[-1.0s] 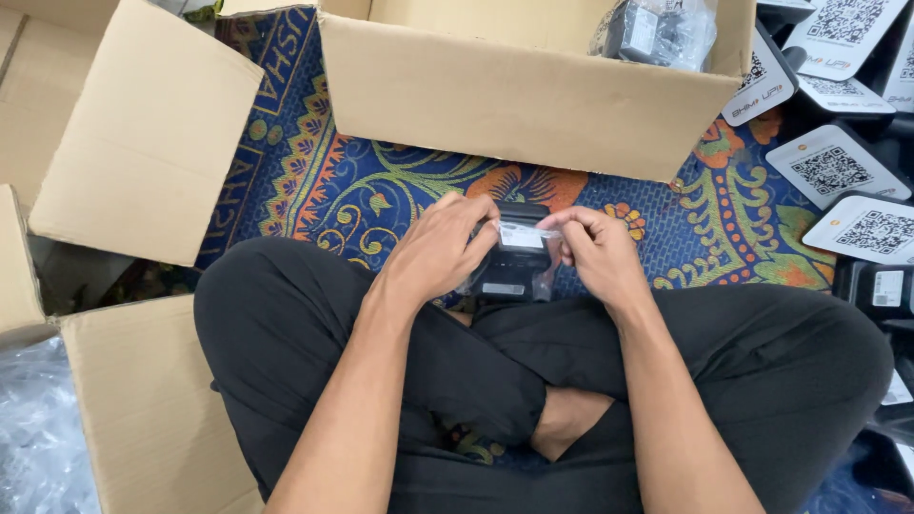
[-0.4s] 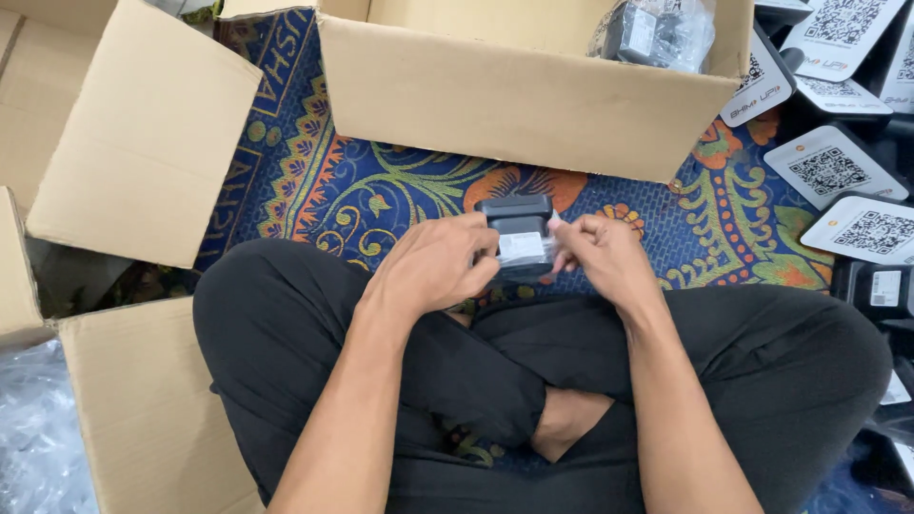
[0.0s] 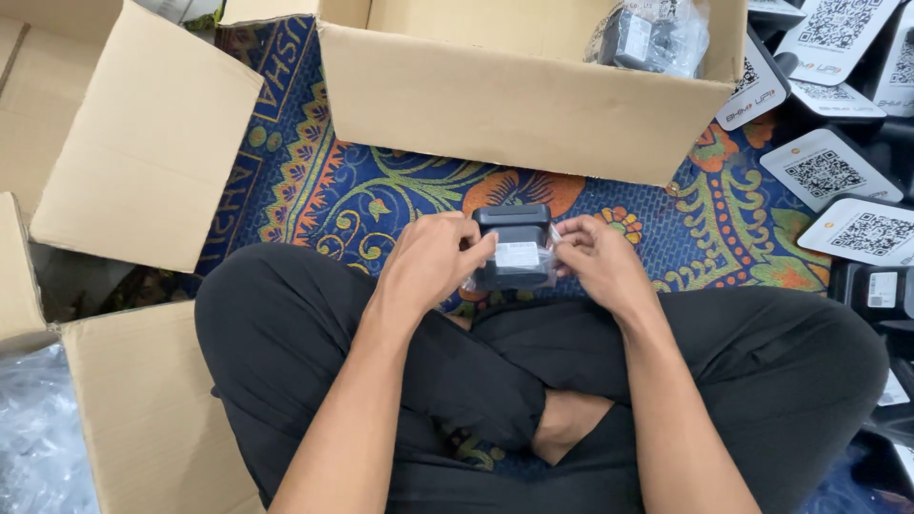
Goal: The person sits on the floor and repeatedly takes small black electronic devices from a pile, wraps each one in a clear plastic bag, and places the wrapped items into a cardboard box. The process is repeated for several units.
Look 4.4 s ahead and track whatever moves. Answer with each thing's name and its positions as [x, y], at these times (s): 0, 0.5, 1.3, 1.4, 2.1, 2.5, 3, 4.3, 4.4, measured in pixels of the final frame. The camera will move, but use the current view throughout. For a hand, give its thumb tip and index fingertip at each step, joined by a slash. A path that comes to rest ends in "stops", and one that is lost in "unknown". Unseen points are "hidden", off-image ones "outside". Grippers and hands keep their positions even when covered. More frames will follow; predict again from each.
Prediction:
black QR code device with white face: [513, 244] [506, 246] [529, 223] [521, 224] [522, 251] [515, 251] [518, 253] [538, 204] [542, 207]
clear plastic bag: [517, 264] [518, 266] [541, 214] [536, 216] [535, 241] [528, 224] [520, 234] [534, 215] [541, 211]
left hand: [496, 244]/[475, 251] [472, 228]/[462, 235] [486, 203]/[472, 212] [489, 208]/[485, 206] [525, 240]/[520, 225] [514, 211]/[502, 219] [495, 201]/[478, 200] [496, 206]/[504, 198] [499, 211]/[498, 197]
right hand: [558, 245]/[555, 235] [551, 257]/[553, 245] [620, 206]/[600, 193] [607, 210]/[589, 200] [605, 219]/[582, 217] [526, 281]/[544, 201] [551, 231]/[543, 215] [543, 263]/[550, 211] [537, 261]/[543, 219]

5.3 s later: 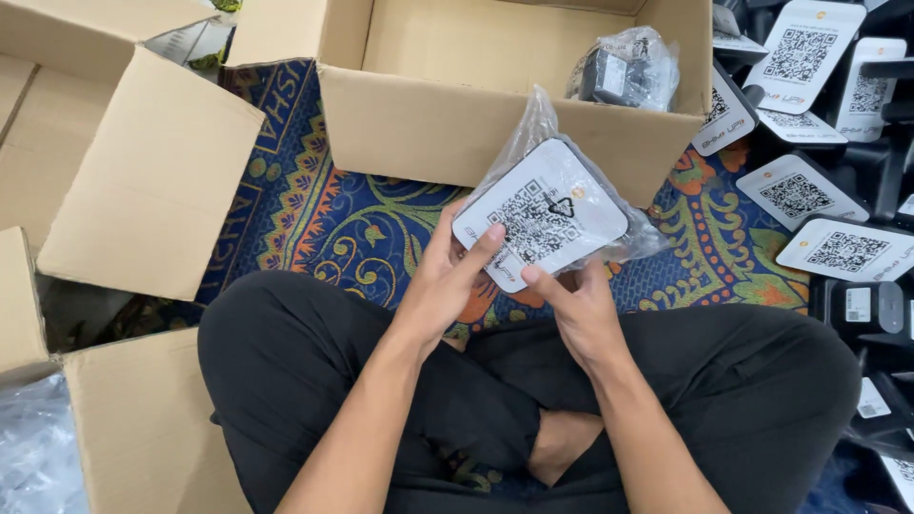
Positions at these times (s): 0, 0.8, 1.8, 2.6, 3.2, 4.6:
black QR code device with white face: [540, 217] [556, 196] [597, 2] [571, 75] [571, 77] [579, 56]
clear plastic bag: [553, 206] [574, 189] [601, 12] [574, 69] [570, 72] [579, 51]
left hand: [500, 228]/[491, 195] [547, 220]/[465, 141] [593, 53]/outside [551, 120]/[572, 43] [604, 56]/[581, 44] [549, 154]/[529, 92]
right hand: [530, 268]/[543, 227] [543, 254]/[563, 218] [617, 65]/[616, 40] [670, 52]/[662, 36] [661, 59]/[640, 52] [598, 139]/[611, 93]

